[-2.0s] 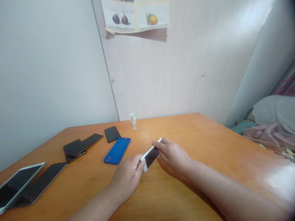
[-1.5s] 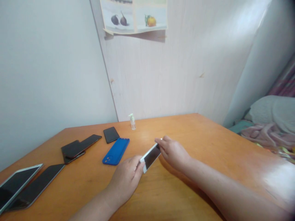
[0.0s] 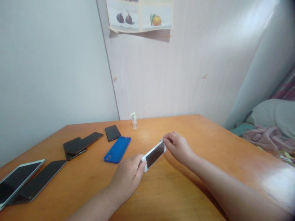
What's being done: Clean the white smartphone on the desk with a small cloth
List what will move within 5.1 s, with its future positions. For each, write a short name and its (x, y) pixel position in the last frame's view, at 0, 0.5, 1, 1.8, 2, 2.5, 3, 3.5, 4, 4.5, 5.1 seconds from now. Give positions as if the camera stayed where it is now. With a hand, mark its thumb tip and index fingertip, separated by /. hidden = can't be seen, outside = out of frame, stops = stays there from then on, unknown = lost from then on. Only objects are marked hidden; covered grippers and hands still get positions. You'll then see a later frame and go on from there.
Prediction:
white smartphone: (154, 155) (153, 158) (153, 158) (152, 154) (152, 153) (150, 154) (148, 155) (148, 156) (150, 154) (148, 156) (151, 160)
small cleaning cloth: (163, 141) hidden hidden (165, 147) (165, 146) (163, 146) (152, 154) (148, 160) (144, 162) (148, 157) hidden
left hand: (145, 162)/(145, 167) (145, 163)/(145, 168) (146, 163)/(146, 168) (142, 159)/(142, 165) (143, 158)/(143, 164) (141, 156)/(143, 155) (146, 171)/(144, 157) (148, 171)/(140, 164) (146, 170)/(140, 156) (146, 171)/(140, 153) (149, 175)/(143, 152)
right hand: (163, 141)/(162, 144) (159, 146)/(156, 148) (157, 150)/(153, 153) (166, 148)/(165, 152) (166, 147)/(164, 150) (166, 145)/(163, 147) (156, 155)/(155, 160) (153, 163)/(150, 165) (149, 177)/(146, 162) (151, 168)/(148, 156) (154, 162)/(151, 152)

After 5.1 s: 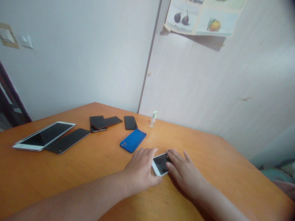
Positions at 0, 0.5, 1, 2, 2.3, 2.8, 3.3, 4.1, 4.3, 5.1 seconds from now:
small cleaning cloth: hidden hidden (153, 163) (173, 162) (168, 168) (178, 164) (169, 163) (154, 169) (157, 169) (158, 170)
left hand: (159, 177)/(158, 152) (157, 177)/(156, 147) (158, 178)/(156, 147) (161, 178)/(158, 158) (160, 178)/(157, 158) (160, 177)/(157, 157) (161, 178)/(158, 157) (159, 179)/(158, 153) stops
right hand: (167, 166)/(164, 155) (161, 172)/(156, 159) (160, 176)/(154, 161) (171, 180)/(168, 165) (172, 183)/(167, 171) (177, 172)/(175, 172) (171, 176)/(166, 172) (158, 182)/(152, 165) (161, 183)/(153, 172) (165, 181)/(156, 172)

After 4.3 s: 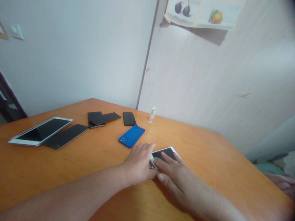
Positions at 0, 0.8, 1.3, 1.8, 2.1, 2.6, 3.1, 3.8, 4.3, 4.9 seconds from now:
small cleaning cloth: (154, 163) (156, 164) (162, 164) (161, 157) (168, 164) (167, 159) (166, 154) (174, 161) (171, 156) (169, 151)
left hand: (158, 172)/(156, 147) (158, 171)/(156, 148) (159, 171)/(156, 151) (157, 171)/(156, 155) (157, 172)/(156, 157) (157, 172)/(156, 157) (157, 172)/(156, 158) (157, 172)/(156, 157) (157, 172)/(157, 156) (157, 172)/(156, 147)
right hand: (159, 176)/(151, 166) (162, 174)/(154, 166) (166, 173)/(159, 167) (167, 167)/(160, 157) (170, 167)/(165, 167) (171, 165)/(165, 160) (171, 162)/(167, 154) (176, 164)/(172, 162) (176, 161)/(171, 156) (168, 158)/(166, 150)

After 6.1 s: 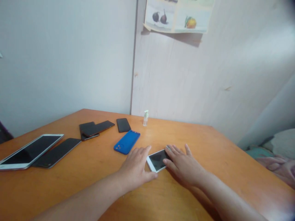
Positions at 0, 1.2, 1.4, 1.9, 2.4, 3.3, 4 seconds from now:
small cleaning cloth: hidden (169, 157) (168, 157) (157, 166) (164, 158) (170, 149) (157, 155)
left hand: (155, 175)/(152, 148) (154, 173)/(151, 155) (154, 173)/(150, 154) (152, 171)/(152, 156) (153, 172)/(152, 156) (153, 173)/(152, 155) (153, 172)/(151, 154)
right hand: (162, 162)/(163, 150) (159, 176)/(165, 163) (158, 176)/(165, 162) (151, 191)/(156, 167) (156, 179)/(160, 169) (160, 167)/(163, 161) (155, 175)/(153, 163)

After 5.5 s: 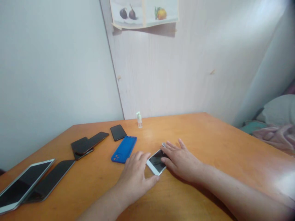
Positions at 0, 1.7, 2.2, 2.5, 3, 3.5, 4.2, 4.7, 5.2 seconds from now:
white smartphone: (159, 161) (160, 161) (160, 161) (160, 161) (160, 161) (162, 159) (160, 159) (161, 158) (162, 156)
small cleaning cloth: (163, 145) (166, 153) (160, 162) (167, 153) (163, 158) (158, 169) (164, 152) (154, 156) (150, 161)
right hand: (162, 161)/(158, 151) (162, 175)/(161, 164) (161, 187)/(158, 170) (163, 177)/(162, 164) (161, 186)/(159, 166) (159, 195)/(157, 172) (160, 175)/(160, 163) (158, 175)/(152, 160) (160, 175)/(150, 165)

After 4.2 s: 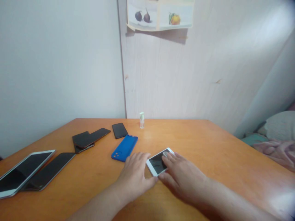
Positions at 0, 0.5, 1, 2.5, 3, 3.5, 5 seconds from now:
white smartphone: (160, 161) (162, 160) (163, 158) (161, 155) (161, 152) (158, 155) (160, 152)
small cleaning cloth: (165, 155) (155, 157) (151, 162) (170, 147) (171, 140) (162, 147) (165, 145)
left hand: (154, 177)/(152, 160) (155, 179)/(151, 156) (155, 177)/(151, 153) (154, 160)/(151, 167) (152, 159)/(151, 161) (152, 160)/(150, 165) (153, 160)/(151, 165)
right hand: (160, 177)/(160, 165) (158, 177)/(152, 162) (160, 177)/(150, 166) (172, 142)/(170, 145) (175, 140)/(172, 142) (166, 148)/(163, 148) (166, 150)/(161, 149)

